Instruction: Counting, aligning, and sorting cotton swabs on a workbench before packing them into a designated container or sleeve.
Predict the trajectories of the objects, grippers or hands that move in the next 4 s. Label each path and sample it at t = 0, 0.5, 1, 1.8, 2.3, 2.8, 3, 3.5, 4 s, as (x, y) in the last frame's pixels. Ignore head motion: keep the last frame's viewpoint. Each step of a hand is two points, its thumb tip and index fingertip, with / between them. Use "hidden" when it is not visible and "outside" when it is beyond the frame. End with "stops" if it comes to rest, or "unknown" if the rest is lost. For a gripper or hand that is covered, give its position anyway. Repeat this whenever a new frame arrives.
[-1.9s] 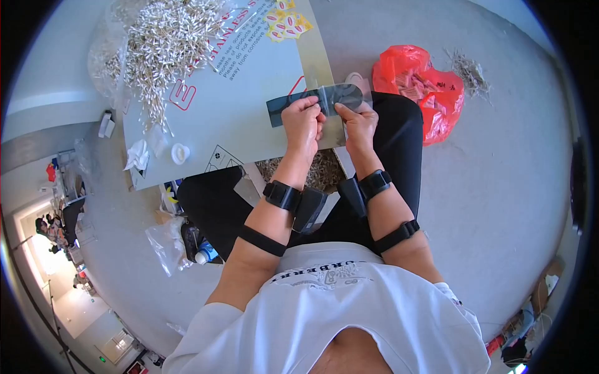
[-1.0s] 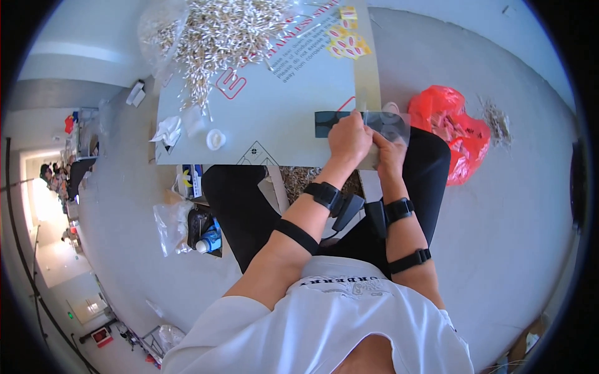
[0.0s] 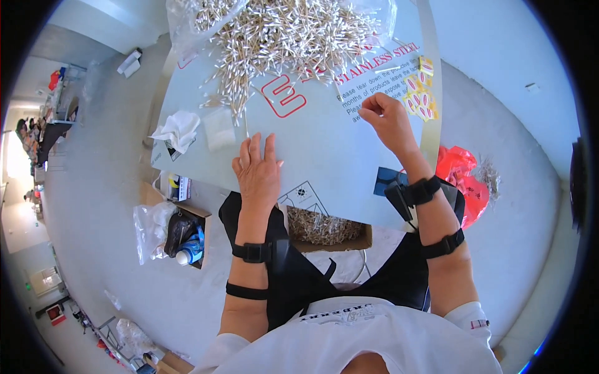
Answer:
large handful of cotton swabs: hidden (327, 22) (311, 22) (314, 52) (318, 63) (318, 63) (321, 66) (323, 67) (321, 83)
left hand: (277, 164)/(270, 136) (322, 152)/(316, 133) (355, 166)/(359, 154) (346, 152)/(341, 130) (342, 153)/(338, 128) (343, 150)/(339, 125) (344, 150)/(340, 125) (341, 149)/(339, 125) (334, 145)/(333, 129)
right hand: (361, 112)/(366, 109) (336, 46)/(344, 18) (309, 29)/(293, 9) (292, 50)/outside outside (322, 34)/(341, 11) (299, 45)/(319, 9) (319, 35)/(331, 20) (348, 63)/(355, 39)

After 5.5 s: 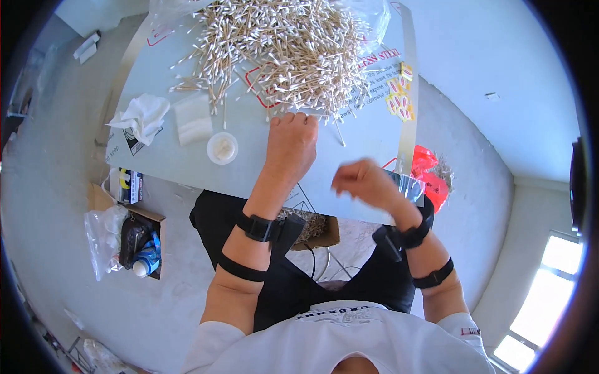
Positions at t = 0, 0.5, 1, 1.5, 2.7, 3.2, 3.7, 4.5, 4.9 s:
small bunch of cotton swabs: hidden hidden hidden hidden hidden hidden hidden (346, 85) (358, 83)
left hand: (306, 137)/(309, 129) (317, 135)/(314, 128) (312, 133)/(309, 126) (326, 136)/(327, 131) (293, 109)/(297, 96) (296, 119)/(296, 114) (309, 155)/(309, 150) (316, 156)/(308, 153) (315, 142)/(311, 134)
right hand: (336, 186)/(334, 191) (334, 43)/(335, 45) (356, 161)/(353, 167) (319, 225)/(327, 232) (339, 140)/(344, 137) (334, 103)/(340, 97) (372, 127)/(368, 126) (329, 93)/(350, 82) (354, 82)/(358, 74)

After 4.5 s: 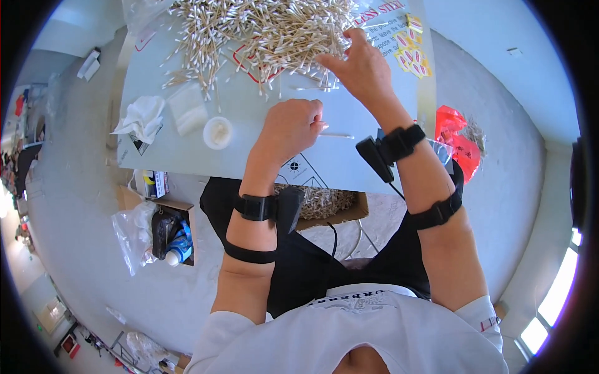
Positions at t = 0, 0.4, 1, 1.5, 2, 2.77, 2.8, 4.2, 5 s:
small bunch of cotton swabs: (344, 45) (357, 40) (343, 121) (342, 122) (312, 89) (316, 94) stops
left hand: (323, 126)/(315, 123) (320, 110)/(314, 103) (244, 78)/(241, 72) (270, 97)/(262, 101) (298, 161)/(294, 164) (319, 174)/(315, 169) (312, 161)/(309, 155) (315, 87)/(316, 77) (328, 54)/(328, 51)
right hand: (326, 57)/(349, 40) (351, 39)/(354, 31) (350, 148)/(368, 116) (349, 184)/(350, 168) (331, 103)/(335, 97) (356, 140)/(360, 137) (356, 140)/(359, 137) (341, 153)/(349, 128) (335, 152)/(339, 127)

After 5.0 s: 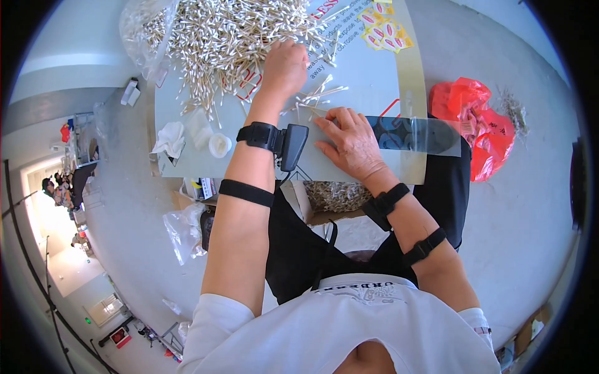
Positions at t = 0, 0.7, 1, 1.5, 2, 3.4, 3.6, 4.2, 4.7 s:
small bunch of cotton swabs: (317, 94) (317, 94) (318, 96) (318, 101) (318, 90) (346, 104) (342, 105) stops
left hand: (305, 57)/(303, 54) (292, 130)/(286, 118) (308, 123)/(298, 103) (299, 116)/(296, 102) (296, 93)/(292, 83) (345, 133)/(334, 97) (346, 137)/(333, 101) (345, 128)/(333, 96) (318, 107)/(297, 84)
right hand: (323, 145)/(320, 122) (332, 141)/(328, 123) (338, 131)/(342, 114) (335, 110)/(328, 77) (341, 90)/(344, 86) (362, 115)/(361, 99) (358, 107)/(359, 101) (356, 86)/(358, 86) (371, 84)/(367, 70)

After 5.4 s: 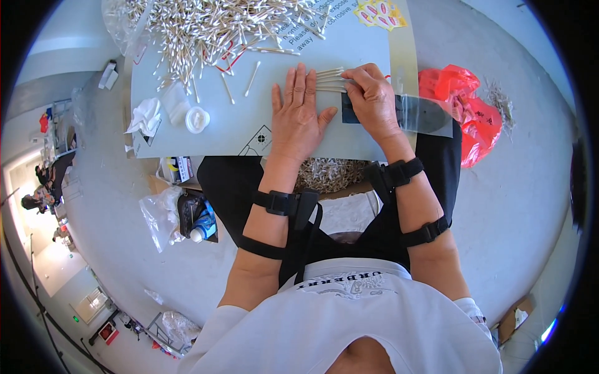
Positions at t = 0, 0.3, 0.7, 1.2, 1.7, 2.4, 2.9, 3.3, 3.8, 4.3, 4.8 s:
small bunch of cotton swabs: (327, 79) (327, 80) (326, 81) (329, 93) (327, 106) stops
small bunch of cotton swabs: hidden hidden hidden hidden hidden hidden (296, 72) (299, 71) (305, 73) (308, 76) (317, 75)
right hand: (350, 84)/(346, 76) (349, 86)/(345, 78) (347, 82)/(345, 73) (337, 68)/(339, 69) (334, 76)/(337, 74) (333, 76)/(335, 76) (333, 76)/(334, 75) (333, 76)/(333, 76) (332, 76)/(332, 76) (332, 76)/(332, 75) (336, 78)/(334, 70)

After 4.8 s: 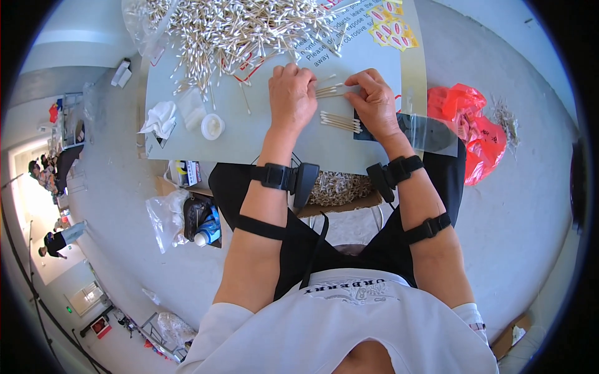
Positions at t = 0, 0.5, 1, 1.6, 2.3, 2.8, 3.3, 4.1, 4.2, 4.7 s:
small bunch of cotton swabs: (330, 91) (344, 104) (333, 107) (332, 107) (335, 107) (335, 107) (335, 107) (335, 107) (341, 107) (349, 106)
left hand: (311, 85)/(311, 83) (334, 106)/(334, 101) (292, 83)/(293, 70) (298, 46)/(301, 40) (291, 83)/(288, 75) (299, 62)/(297, 60) (303, 77)/(307, 66) (308, 83)/(301, 66) (314, 77)/(314, 63) (343, 118)/(339, 84)
right hand: (349, 95)/(348, 87) (352, 109)/(351, 100) (353, 111)/(356, 106) (349, 109)/(356, 106) (331, 68)/(330, 61) (329, 81)/(329, 80) (327, 68)/(318, 65) (364, 86)/(362, 71) (366, 83)/(361, 68) (368, 105)/(367, 95)

